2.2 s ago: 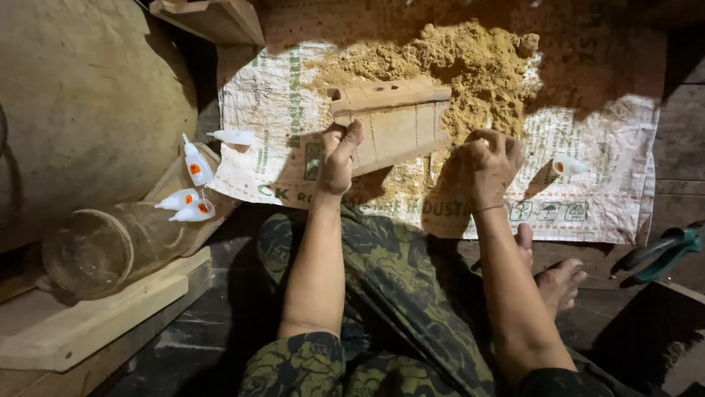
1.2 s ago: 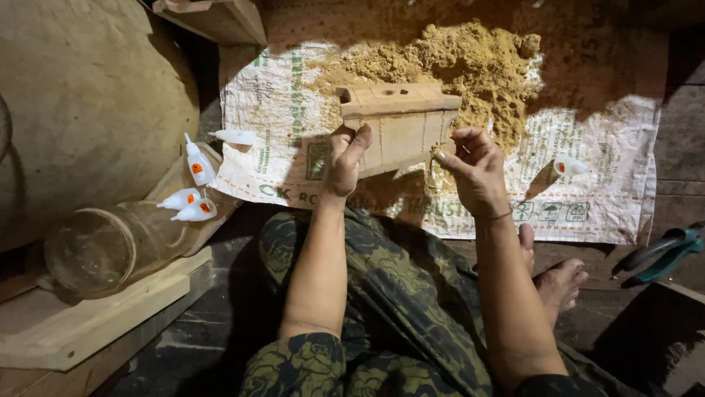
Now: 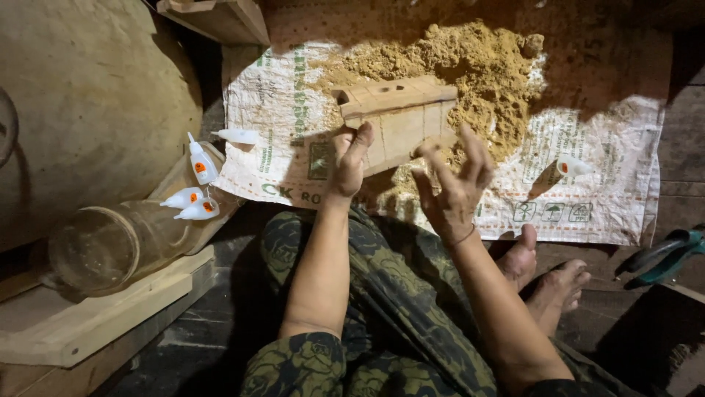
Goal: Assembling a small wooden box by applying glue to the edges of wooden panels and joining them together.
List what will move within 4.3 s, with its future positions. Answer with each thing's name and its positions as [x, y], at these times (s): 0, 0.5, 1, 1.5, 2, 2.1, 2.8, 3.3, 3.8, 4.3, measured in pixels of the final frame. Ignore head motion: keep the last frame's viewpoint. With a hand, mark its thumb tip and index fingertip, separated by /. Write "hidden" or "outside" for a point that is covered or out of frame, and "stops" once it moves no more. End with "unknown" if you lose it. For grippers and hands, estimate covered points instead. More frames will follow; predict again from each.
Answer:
small wooden box: [398, 124] [397, 121] [403, 121] [404, 120] [408, 120] [408, 119] [402, 119] [404, 123] [403, 119] [416, 120]
left hand: [370, 130]/[371, 150] [366, 124]/[365, 146] [363, 124]/[373, 150] [365, 126]/[371, 154] [372, 125]/[377, 152] [371, 124]/[376, 151] [366, 120]/[380, 145] [371, 120]/[380, 146] [366, 112]/[386, 129] [385, 124]/[391, 118]
right hand: [413, 166]/[421, 144] [471, 140]/[471, 133] [460, 138]/[469, 146] [414, 166]/[426, 136] [413, 170]/[424, 141] [407, 173]/[417, 143] [422, 163]/[433, 139] [429, 159]/[443, 133] [463, 148]/[461, 154] [405, 150]/[410, 155]

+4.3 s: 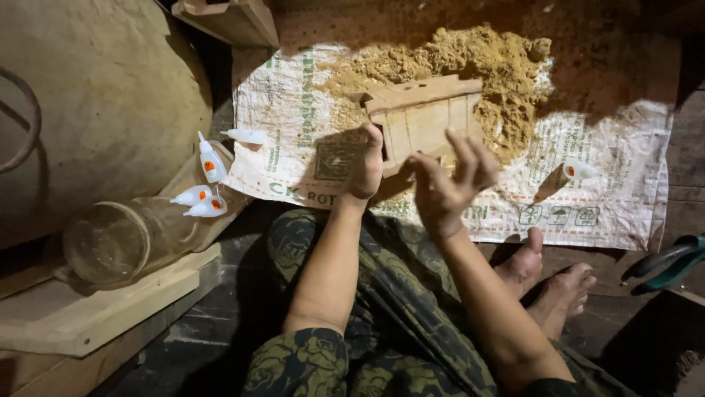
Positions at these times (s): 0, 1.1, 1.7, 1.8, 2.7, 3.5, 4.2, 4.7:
left hand: [393, 125]/[399, 119] [355, 99]/[365, 90] [372, 121]/[378, 113] [372, 119]/[379, 109] [372, 116]/[387, 101] [380, 130]/[389, 130] [376, 148]/[387, 138] [374, 144]/[390, 148]
right hand: [413, 151]/[418, 156] [478, 152]/[477, 156] [413, 153]/[412, 162] [391, 159]/[391, 157] [392, 188]/[393, 161] [486, 160]/[489, 162] [486, 156]/[501, 145] [487, 152]/[498, 143]

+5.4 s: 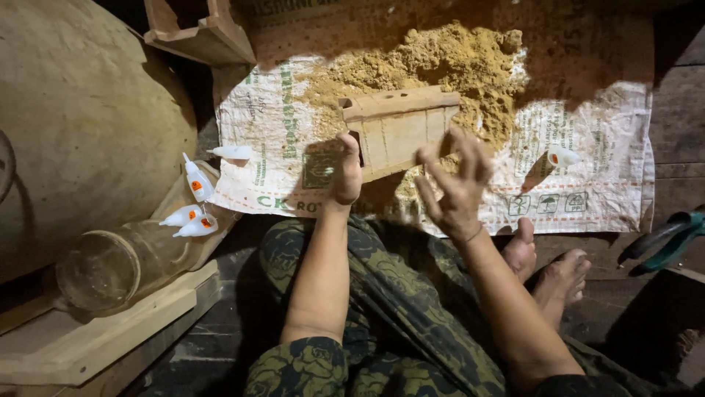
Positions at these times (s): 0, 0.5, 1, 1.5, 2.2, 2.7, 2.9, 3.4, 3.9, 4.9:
small wooden box: [401, 130] [399, 124] [411, 129] [420, 132] [412, 133] [407, 130] [408, 129] [404, 127] [405, 124] [368, 127]
left hand: [349, 138]/[355, 114] [341, 132]/[353, 115] [357, 141]/[377, 136] [357, 156]/[381, 137] [344, 146]/[356, 126] [359, 146]/[368, 141] [360, 150]/[370, 138] [344, 138]/[365, 112] [357, 140]/[367, 118] [348, 160]/[322, 133]
right hand: [414, 171]/[412, 152] [460, 167]/[457, 164] [398, 170]/[398, 172] [391, 164]/[400, 159] [435, 141]/[434, 146] [461, 159]/[464, 161] [424, 158]/[425, 162] [399, 172]/[382, 168] [401, 171]/[380, 172] [673, 125]/outside

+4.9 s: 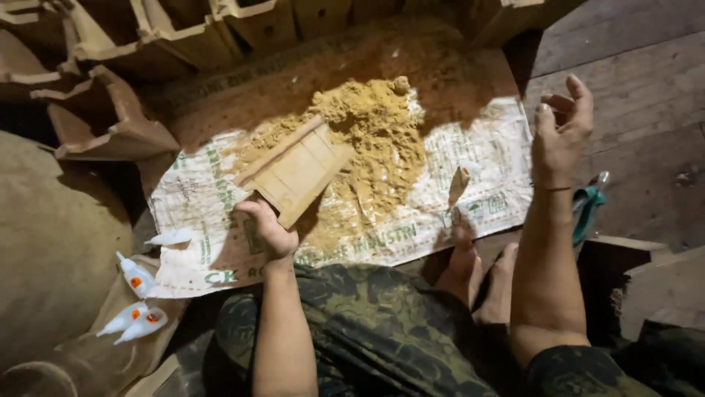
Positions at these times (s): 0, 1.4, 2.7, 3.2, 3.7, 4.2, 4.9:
small wooden box: [295, 171] [319, 157] [298, 168] [305, 163] stops
small white glue bottle: [465, 174] [321, 223] [293, 241] [288, 243] [288, 243] [303, 232] [302, 235]
left hand: [286, 206]/[252, 189] [274, 189]/[277, 165] [237, 188]/[260, 152] [243, 188]/[267, 152] [250, 186]/[269, 152] [254, 186]/[271, 152] [256, 182]/[272, 151]
right hand: [547, 107]/[565, 82] [335, 221]/[331, 206] [320, 230]/[308, 229] [316, 230]/[303, 230] [317, 232]/[304, 231] [327, 218]/[315, 215] [327, 225]/[315, 222]

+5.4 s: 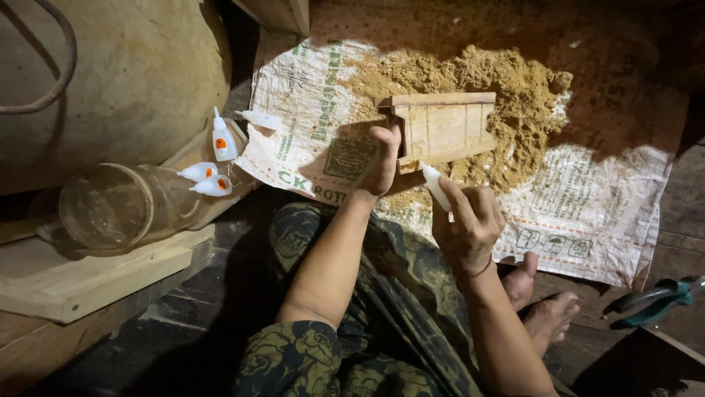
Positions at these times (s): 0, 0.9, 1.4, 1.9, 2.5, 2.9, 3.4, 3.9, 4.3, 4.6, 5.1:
small white glue bottle: [437, 187] [450, 186] [457, 185] [471, 184] [488, 182] [497, 182] [506, 182] [501, 179] [456, 189] [456, 188] [463, 186]
left hand: [383, 122]/[406, 103] [382, 124]/[404, 101] [381, 124]/[401, 104] [380, 139]/[391, 127] [379, 141]/[391, 127] [374, 138]/[394, 118] [383, 129]/[405, 111] [371, 140]/[394, 118] [375, 138]/[397, 116] [382, 132]/[402, 112] [390, 139]/[393, 120]
right hand: [443, 187]/[440, 180] [446, 187]/[453, 178] [451, 185]/[459, 179] [464, 184]/[473, 178] [478, 180]/[489, 175] [487, 180]/[497, 175] [495, 179]/[506, 174] [495, 178]/[501, 176] [446, 188]/[455, 183] [449, 189]/[455, 183] [456, 188]/[463, 184]

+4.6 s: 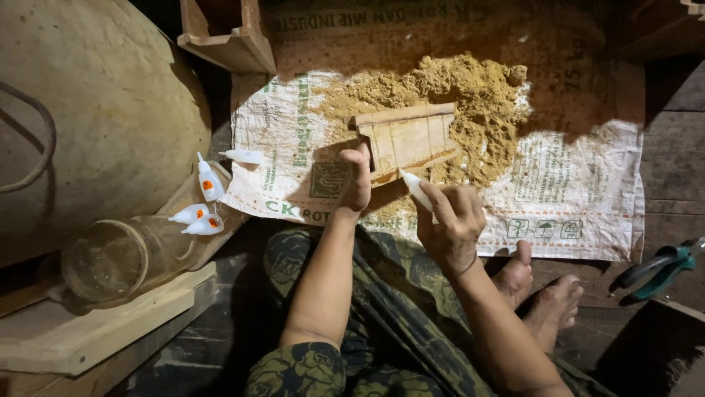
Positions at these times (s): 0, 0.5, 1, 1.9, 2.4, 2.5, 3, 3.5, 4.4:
small wooden box: [408, 141] [406, 141] [404, 142] [403, 143] [371, 113] [373, 112] [381, 108] [451, 145] [418, 168]
small white glue bottle: [419, 191] [424, 188] [464, 177] [487, 172] [570, 180] [569, 183] [560, 189] [552, 192] [552, 192]
left hand: [351, 150]/[369, 128] [362, 154]/[364, 136] [359, 157]/[368, 149] [363, 151]/[365, 162] [378, 152]/[373, 160] [379, 152]/[364, 154] [374, 144]/[363, 154] [391, 198]/[412, 196] [400, 183]/[396, 177]
right hand: [419, 192]/[422, 186] [426, 190]/[431, 185] [459, 175]/[469, 170] [483, 173]/[495, 171] [563, 180]/[575, 180] [562, 186]/[578, 180] [558, 199]/[569, 186] [616, 197]/[629, 172] [474, 188]/[472, 169]

